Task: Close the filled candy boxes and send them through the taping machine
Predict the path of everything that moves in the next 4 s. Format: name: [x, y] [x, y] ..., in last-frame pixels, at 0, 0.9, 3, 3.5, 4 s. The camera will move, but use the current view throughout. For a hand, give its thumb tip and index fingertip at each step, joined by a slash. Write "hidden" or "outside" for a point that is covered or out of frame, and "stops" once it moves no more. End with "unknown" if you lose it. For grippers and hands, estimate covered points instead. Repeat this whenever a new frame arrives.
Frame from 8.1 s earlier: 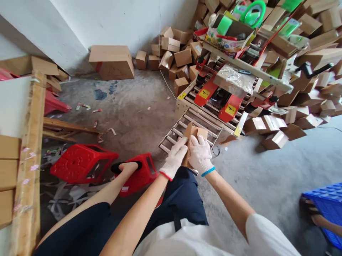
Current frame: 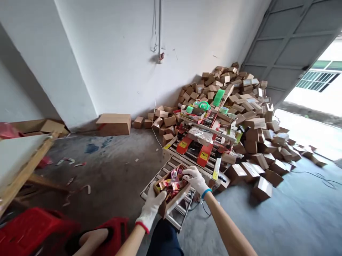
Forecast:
cardboard candy box: [173, 188] [171, 196] hidden hidden hidden
cardboard candy box: hidden outside hidden hidden [161, 197]
left hand: [164, 191]/[159, 184] [170, 198]/[163, 188] unknown
right hand: [184, 177]/[182, 173] [176, 180]/[177, 172] unknown

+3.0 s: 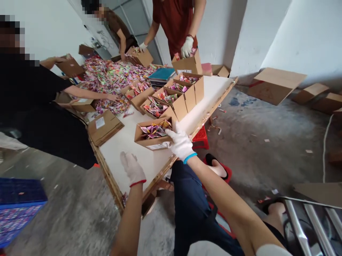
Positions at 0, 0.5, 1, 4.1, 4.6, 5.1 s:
cardboard candy box: hidden [163, 148] outside hidden hidden hidden
cardboard candy box: [158, 110] [158, 110] [158, 110] hidden hidden [331, 227]

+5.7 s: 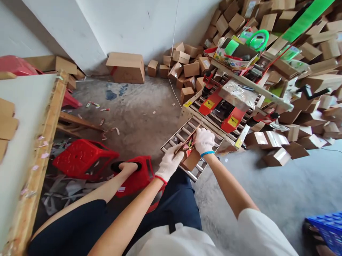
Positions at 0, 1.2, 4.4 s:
cardboard candy box: [190, 150] [197, 153] hidden
cardboard candy box: outside outside [180, 156]
left hand: [183, 153]/[181, 144] [185, 160]/[188, 146] unknown
right hand: [197, 134]/[197, 134] [193, 148]/[193, 144] [192, 149]/[199, 137]

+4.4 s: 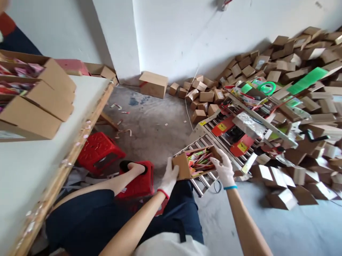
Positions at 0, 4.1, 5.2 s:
cardboard candy box: [27, 119] [181, 176] [211, 160]
right hand: [210, 157]/[215, 149] [194, 168]/[192, 157] [218, 163]/[219, 154]

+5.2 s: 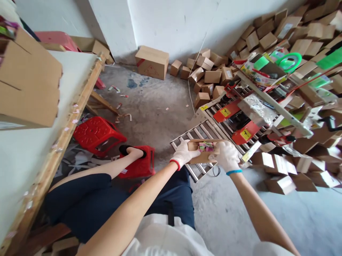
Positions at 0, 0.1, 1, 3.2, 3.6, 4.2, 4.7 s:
cardboard candy box: [204, 151] [204, 150] [208, 145] hidden hidden hidden hidden
cardboard candy box: [24, 98] [24, 98] [24, 98] [202, 150] [201, 151] [198, 153] [207, 152]
left hand: [200, 152]/[193, 142] [201, 152]/[193, 142] [190, 154]/[189, 154] [189, 151]/[188, 146] [199, 147]/[193, 143] [198, 151]/[190, 142] [196, 157]/[193, 152]
right hand: [215, 151]/[217, 142] [213, 149]/[217, 133] [201, 157]/[204, 146] [216, 143]/[224, 133] [212, 142]/[213, 139] [209, 148]/[210, 139] [191, 169]/[198, 153]

